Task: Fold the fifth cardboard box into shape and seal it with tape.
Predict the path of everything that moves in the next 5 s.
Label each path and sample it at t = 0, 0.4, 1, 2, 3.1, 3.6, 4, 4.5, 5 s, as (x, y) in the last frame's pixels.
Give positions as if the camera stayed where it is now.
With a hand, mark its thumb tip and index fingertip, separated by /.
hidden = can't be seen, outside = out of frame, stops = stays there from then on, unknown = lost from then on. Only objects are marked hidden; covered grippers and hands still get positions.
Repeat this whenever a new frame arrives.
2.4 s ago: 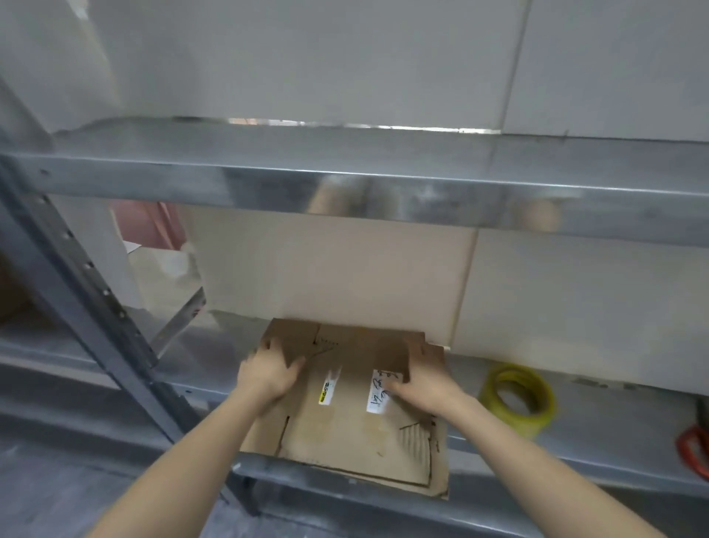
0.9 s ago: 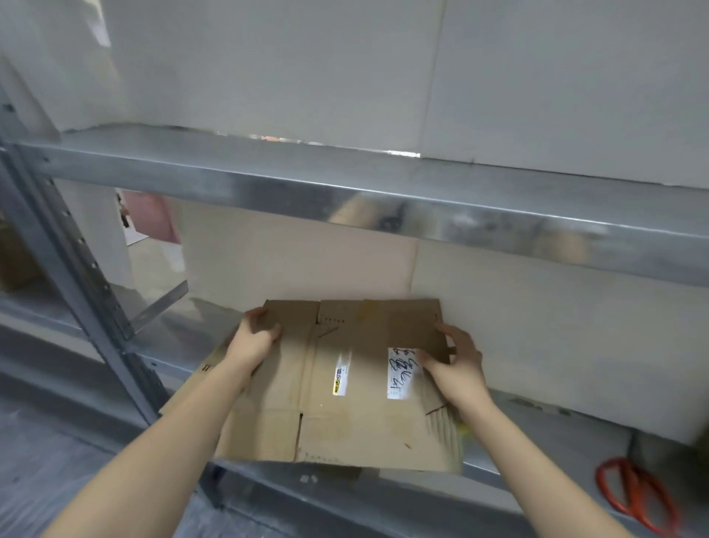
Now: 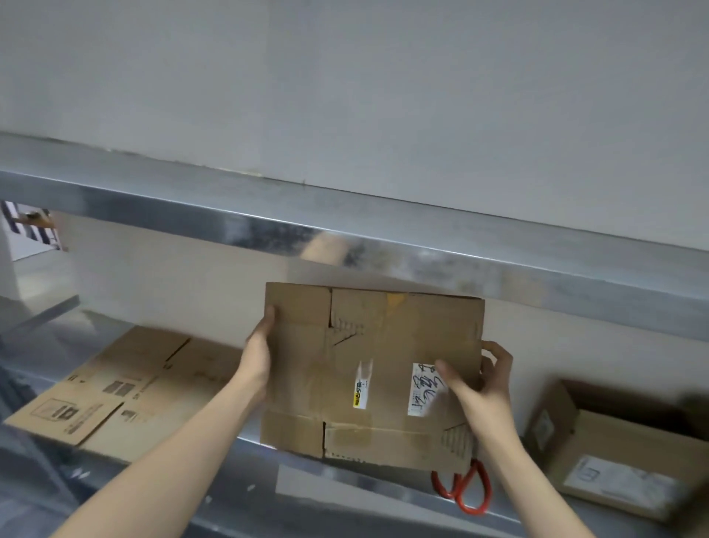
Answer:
brown cardboard box with handwritten label: (372, 375) (390, 383) (447, 374) (363, 369) (378, 386) (393, 375) (388, 373) (384, 377) (382, 379)
yellow tape roll: hidden hidden (312, 407) (223, 377) (217, 378) stops
left hand: (271, 304)/(287, 310) (291, 313)/(313, 320) (332, 449)/(318, 403) (225, 395)/(217, 375) (308, 310)/(313, 324) (321, 308)/(330, 310) (321, 312)/(343, 309) (343, 344)/(347, 340) (342, 348)/(324, 303)
right hand: (435, 369)/(472, 345) (444, 381)/(480, 360) (502, 371)/(555, 364) (419, 366)/(459, 348) (419, 389)/(440, 368) (429, 384)/(463, 351) (430, 383)/(443, 356) (421, 382)/(430, 370) (439, 363)/(463, 339)

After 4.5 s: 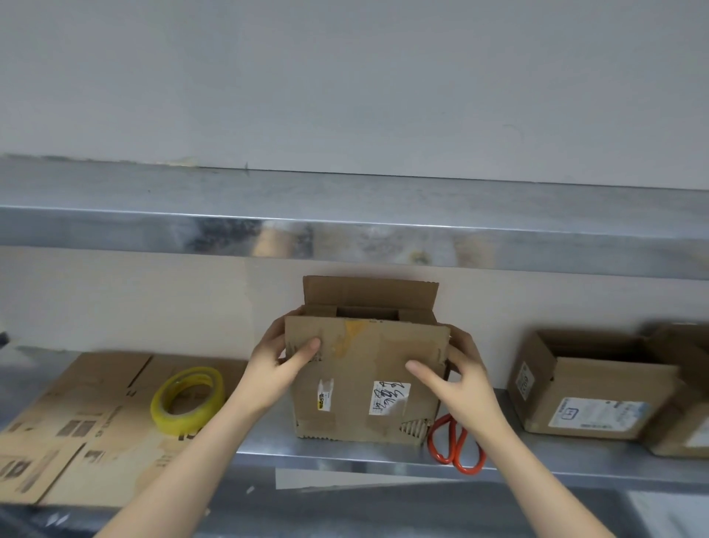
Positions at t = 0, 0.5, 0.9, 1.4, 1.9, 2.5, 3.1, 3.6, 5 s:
yellow tape roll: (187, 400) (187, 400) (187, 400) (187, 400) (187, 400) (184, 392) (351, 314) (373, 315) (362, 312)
left hand: (320, 339)/(323, 332) (320, 341)/(292, 296) (323, 335)/(312, 270) (318, 339)/(322, 322) (280, 318)/(283, 307) (195, 401)/(195, 380) (323, 300)/(349, 293) (345, 302)/(368, 303) (363, 339)/(351, 334)
right hand: (406, 362)/(413, 348) (421, 339)/(441, 310) (415, 334)/(441, 271) (414, 333)/(423, 289) (396, 337)/(405, 325) (393, 341)/(388, 330) (401, 325)/(400, 280) (398, 329)/(389, 312) (370, 336)/(380, 327)

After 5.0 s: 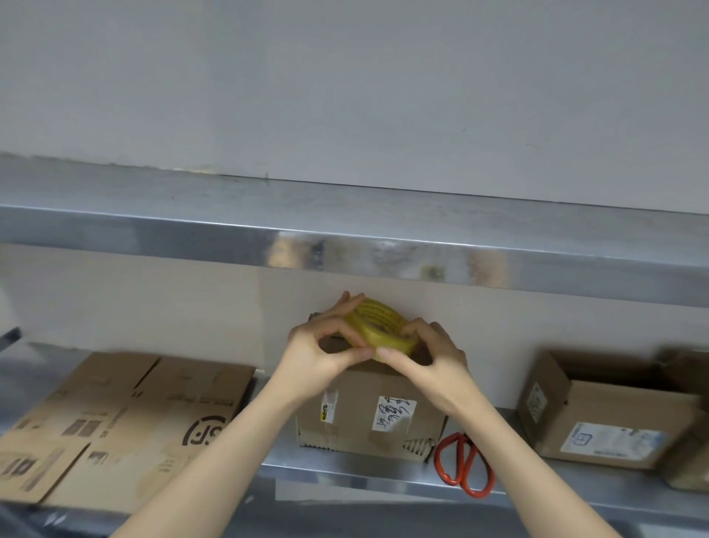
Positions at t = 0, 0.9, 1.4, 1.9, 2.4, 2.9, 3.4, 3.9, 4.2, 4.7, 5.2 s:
yellow tape roll: (380, 327) (408, 302) (410, 311) (414, 306) (407, 311) (395, 311) (379, 310) stops
left hand: (376, 353)/(364, 348) (349, 289)/(367, 289) (353, 295)/(376, 289) (360, 300)/(371, 306) (363, 311)/(361, 327) (343, 313)/(332, 307) (295, 307)/(284, 304) (300, 325)/(286, 320) (302, 327)/(287, 323) (302, 325)/(296, 343) (322, 314)/(328, 300)
right hand: (383, 350)/(393, 341) (405, 330)/(419, 312) (423, 326)/(429, 318) (432, 307)/(438, 303) (428, 317)/(436, 310) (406, 325)/(425, 325) (410, 318)/(422, 304) (413, 316)/(420, 300) (412, 316)/(418, 298) (412, 316)/(419, 296) (398, 322)/(416, 308)

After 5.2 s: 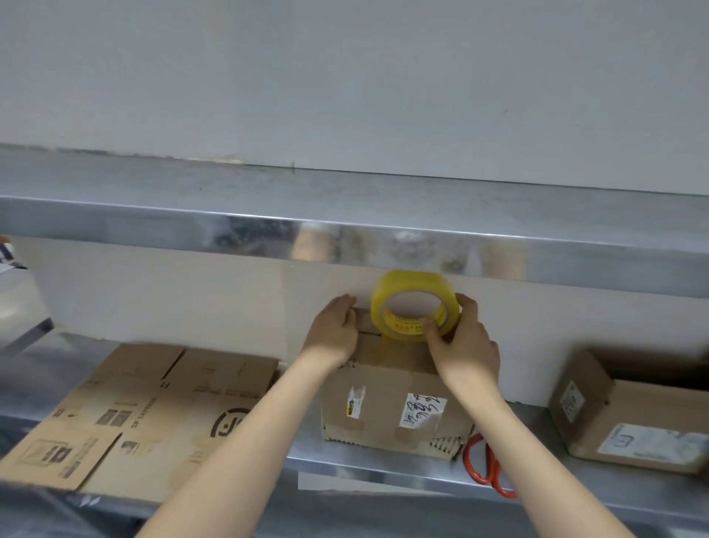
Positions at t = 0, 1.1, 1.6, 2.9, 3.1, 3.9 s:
yellow tape roll: (414, 305) (450, 309) (448, 308) (459, 311) (472, 312) (489, 315)
left hand: (348, 308)/(353, 293) (352, 312)/(358, 301) (355, 313)/(361, 306) (372, 319)/(362, 303) (370, 318)/(360, 302) (413, 322)/(401, 301)
right hand: (428, 316)/(446, 302) (482, 297)/(477, 285) (485, 300)/(455, 274) (482, 298)/(466, 276) (494, 300)/(476, 278) (485, 312)/(497, 290)

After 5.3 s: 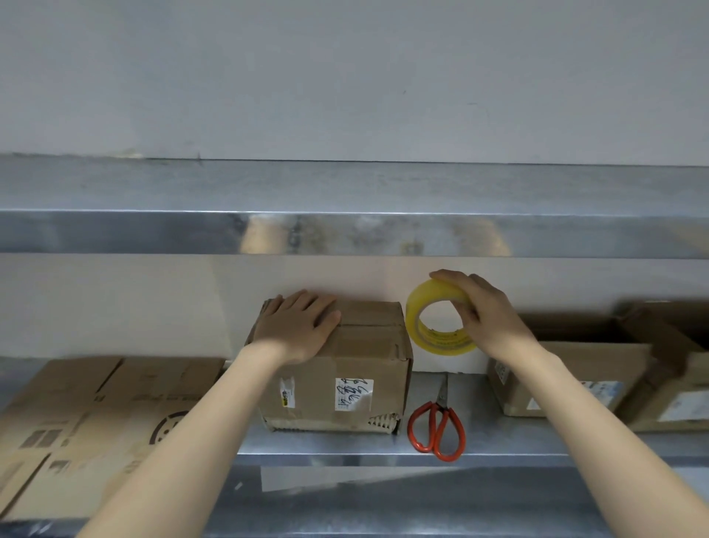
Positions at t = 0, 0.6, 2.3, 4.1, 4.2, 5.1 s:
brown cardboard box with handwritten label: (332, 366) (332, 368) (342, 387) (352, 407) stops
yellow tape roll: (442, 316) (447, 341) (433, 333) (435, 309) stops
red-handled scissors: (438, 422) (438, 422) (438, 422) hidden (457, 357) (462, 356)
left hand: (334, 310)/(333, 294) (344, 301)/(329, 304) (442, 311)/(428, 317) (432, 296)/(432, 296) (431, 295)/(431, 295) (432, 299)/(430, 301)
right hand: (453, 297)/(430, 272) (451, 323)/(434, 299) (440, 379)/(454, 385) unknown

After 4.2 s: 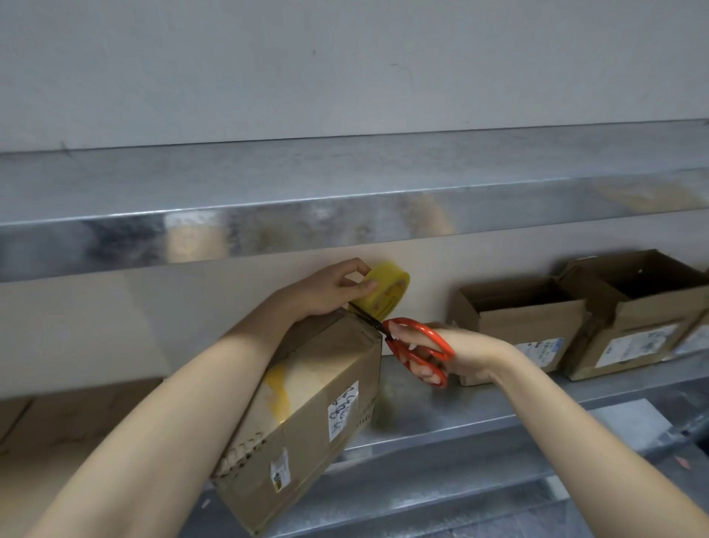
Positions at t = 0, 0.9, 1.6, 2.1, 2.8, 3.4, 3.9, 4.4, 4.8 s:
brown cardboard box with handwritten label: (305, 410) (305, 410) (305, 410) (305, 410) (302, 409) (283, 387) (274, 388) stops
yellow tape roll: (379, 293) (384, 293) (387, 294) (387, 296) (384, 289) (367, 273) (420, 287) (419, 292) (435, 302)
red-handled scissors: (405, 344) (412, 341) (425, 373) (410, 397) (416, 398) stops
left hand: (376, 280)/(376, 280) (377, 284)/(376, 286) (376, 283)/(375, 285) (377, 285)/(374, 285) (372, 276)/(371, 278) (357, 257)/(363, 257) (380, 235)/(379, 256) (415, 277)/(396, 270) (403, 287)/(406, 277)
right hand: (386, 331)/(395, 357) (387, 340)/(418, 368) (395, 375)/(432, 396) (413, 383)/(419, 378) (331, 351)/(334, 312) (352, 308)/(389, 268) (403, 291)/(431, 289) (402, 298)/(438, 302) (442, 260)/(443, 292)

